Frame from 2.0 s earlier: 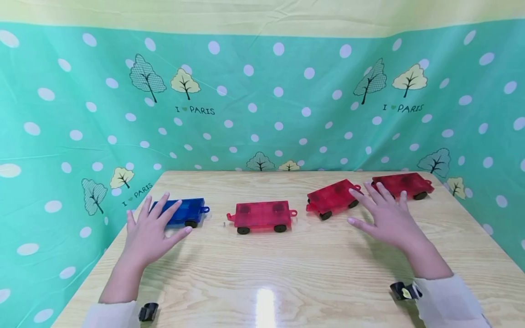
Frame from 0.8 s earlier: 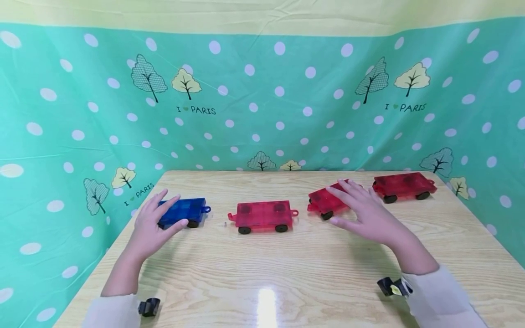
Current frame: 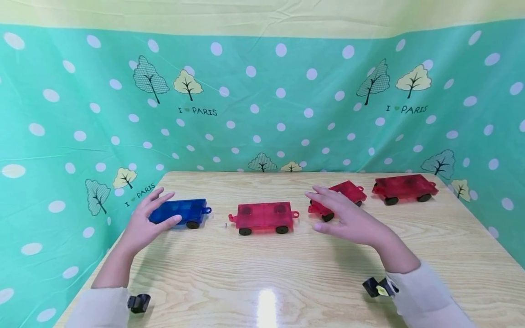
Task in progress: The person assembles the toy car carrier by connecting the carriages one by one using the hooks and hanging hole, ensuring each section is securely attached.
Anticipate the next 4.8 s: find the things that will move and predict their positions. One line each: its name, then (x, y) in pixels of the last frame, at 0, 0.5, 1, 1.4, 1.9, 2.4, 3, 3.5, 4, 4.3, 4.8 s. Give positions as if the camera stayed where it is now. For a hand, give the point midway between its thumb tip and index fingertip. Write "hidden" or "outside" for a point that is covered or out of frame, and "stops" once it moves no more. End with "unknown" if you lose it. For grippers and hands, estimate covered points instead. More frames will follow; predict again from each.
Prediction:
red toy carriage: (265, 216) (265, 216) (265, 216) (265, 216) (265, 216) (265, 216) (265, 216) (263, 216) (260, 216) (255, 215) (253, 212)
left hand: (170, 206) (168, 202) (168, 200) (174, 202) (179, 209) (181, 209) (181, 211) stops
right hand: (308, 211) (289, 213) (274, 215) (266, 218) (263, 216) (260, 216) (260, 216) (260, 218) (256, 218) (252, 216) (249, 212)

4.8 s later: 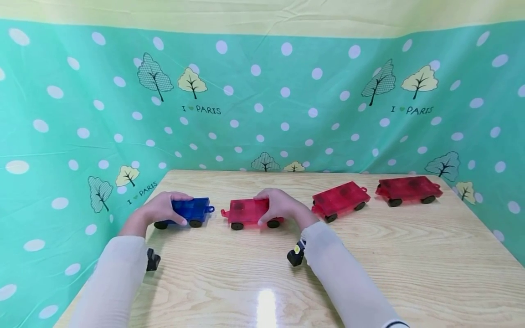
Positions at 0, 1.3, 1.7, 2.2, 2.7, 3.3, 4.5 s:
blue toy carriage: (182, 210) (189, 207) (191, 209) (192, 212) stops
left hand: (185, 212) (190, 208) (194, 211) stops

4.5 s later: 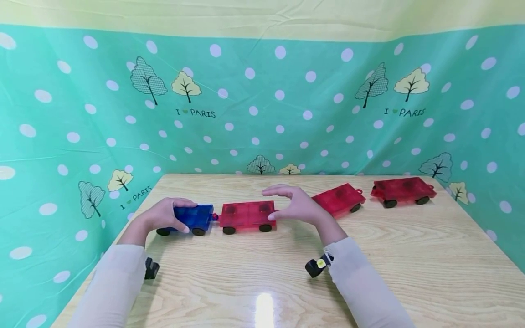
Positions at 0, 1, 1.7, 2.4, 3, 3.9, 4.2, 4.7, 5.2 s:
right hand: (261, 207) (288, 203) (307, 203) (333, 196) (336, 197) (334, 200) (334, 203) (334, 204) (332, 207)

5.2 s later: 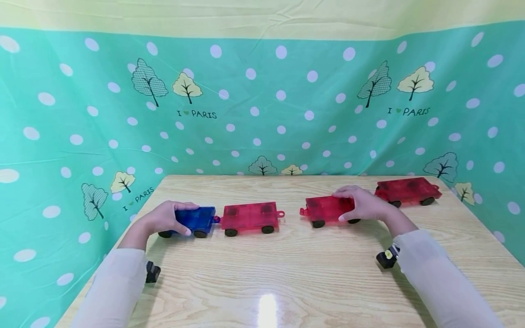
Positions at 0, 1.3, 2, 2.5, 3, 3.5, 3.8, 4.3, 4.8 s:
right hand: (334, 208) (325, 212) stops

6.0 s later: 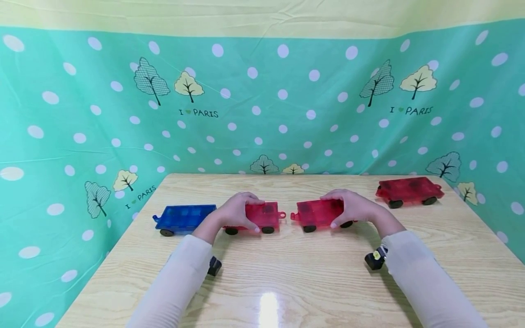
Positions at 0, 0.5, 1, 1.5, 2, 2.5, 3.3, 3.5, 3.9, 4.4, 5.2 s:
red toy carriage: (326, 212) (324, 212) (321, 213) (317, 214) (315, 214) (312, 215) stops
left hand: (260, 217) (257, 216) (256, 215) (258, 216) (258, 218) (254, 219) stops
right hand: (323, 213) (322, 214) (318, 214) (314, 215) (313, 215) (314, 217) (326, 209) (331, 210) (339, 210) (353, 208) (382, 204)

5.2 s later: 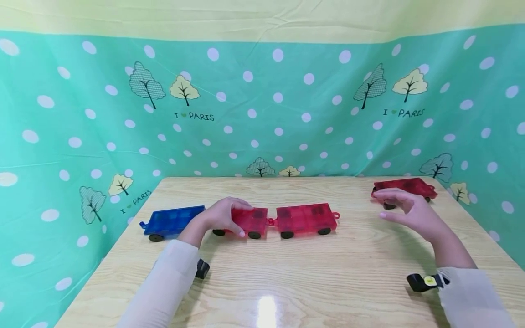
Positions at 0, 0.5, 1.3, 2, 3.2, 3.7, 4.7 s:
right hand: (377, 205) (395, 205) (414, 200) (406, 191) (405, 192) (403, 194) (397, 194)

